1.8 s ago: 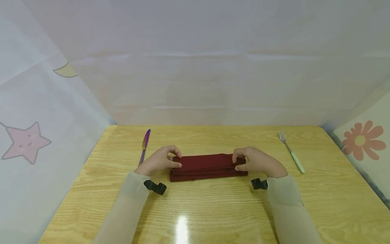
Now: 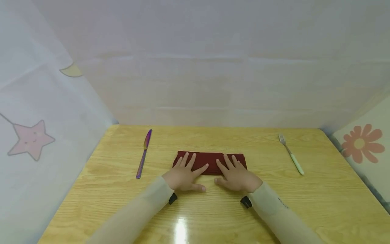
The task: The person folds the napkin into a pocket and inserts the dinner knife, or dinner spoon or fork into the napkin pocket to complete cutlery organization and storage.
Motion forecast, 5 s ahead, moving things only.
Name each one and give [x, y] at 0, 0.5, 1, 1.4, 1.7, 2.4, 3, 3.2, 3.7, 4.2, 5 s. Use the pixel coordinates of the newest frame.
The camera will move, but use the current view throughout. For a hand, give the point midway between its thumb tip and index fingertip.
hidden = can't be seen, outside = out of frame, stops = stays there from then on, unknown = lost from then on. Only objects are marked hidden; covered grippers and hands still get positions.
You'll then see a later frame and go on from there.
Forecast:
left hand: [203, 177] [182, 172] [179, 167] [181, 162] [183, 158] [177, 165] [176, 166] [176, 165] [176, 167] [176, 166] [176, 172]
right hand: [211, 170] [221, 172] [206, 161] [193, 164] [189, 164] [187, 161] [186, 163] [185, 163] [185, 167] [185, 168] [185, 172]

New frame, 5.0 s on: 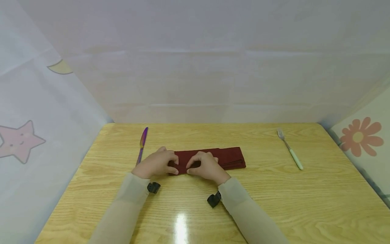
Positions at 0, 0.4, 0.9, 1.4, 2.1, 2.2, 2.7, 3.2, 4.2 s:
left hand: [172, 171] [172, 168] [173, 167] [172, 164] [172, 165] [172, 165] [172, 172] [172, 173] [175, 154]
right hand: [182, 171] [182, 170] [182, 171] [182, 171] [212, 166] [218, 166] [223, 164] [226, 166] [232, 160]

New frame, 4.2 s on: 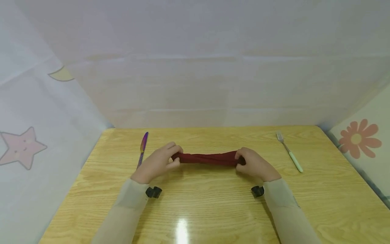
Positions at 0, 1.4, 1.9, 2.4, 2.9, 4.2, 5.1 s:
left hand: [175, 158] [171, 156] [179, 159] [185, 166] [187, 169] [193, 171] [192, 169]
right hand: [232, 163] [232, 151] [235, 152] [228, 163] [226, 158] [221, 155] [210, 160]

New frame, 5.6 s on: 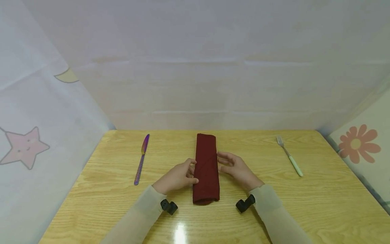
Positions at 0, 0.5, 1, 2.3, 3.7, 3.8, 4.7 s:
fork with pale green handle: [289, 156] [289, 156] [289, 156] [288, 156] [253, 143] [249, 144] [224, 134]
left hand: [193, 171] [193, 170] [195, 174] [196, 184] unknown
right hand: [213, 160] [226, 151] [250, 142] [282, 155] [247, 139] [244, 138] [221, 127]

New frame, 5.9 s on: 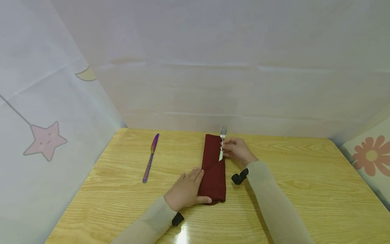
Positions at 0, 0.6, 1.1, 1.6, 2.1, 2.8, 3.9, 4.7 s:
fork with pale green handle: [221, 150] [221, 149] [221, 156] [219, 163] [219, 165] [218, 168] [219, 158] [219, 158]
left hand: [202, 186] [202, 186] [202, 185] [202, 186] [202, 186] [202, 186] [202, 186] [164, 142]
right hand: [217, 145] [217, 140] [215, 144] [216, 155] [216, 152] [216, 156] [216, 174] [215, 177]

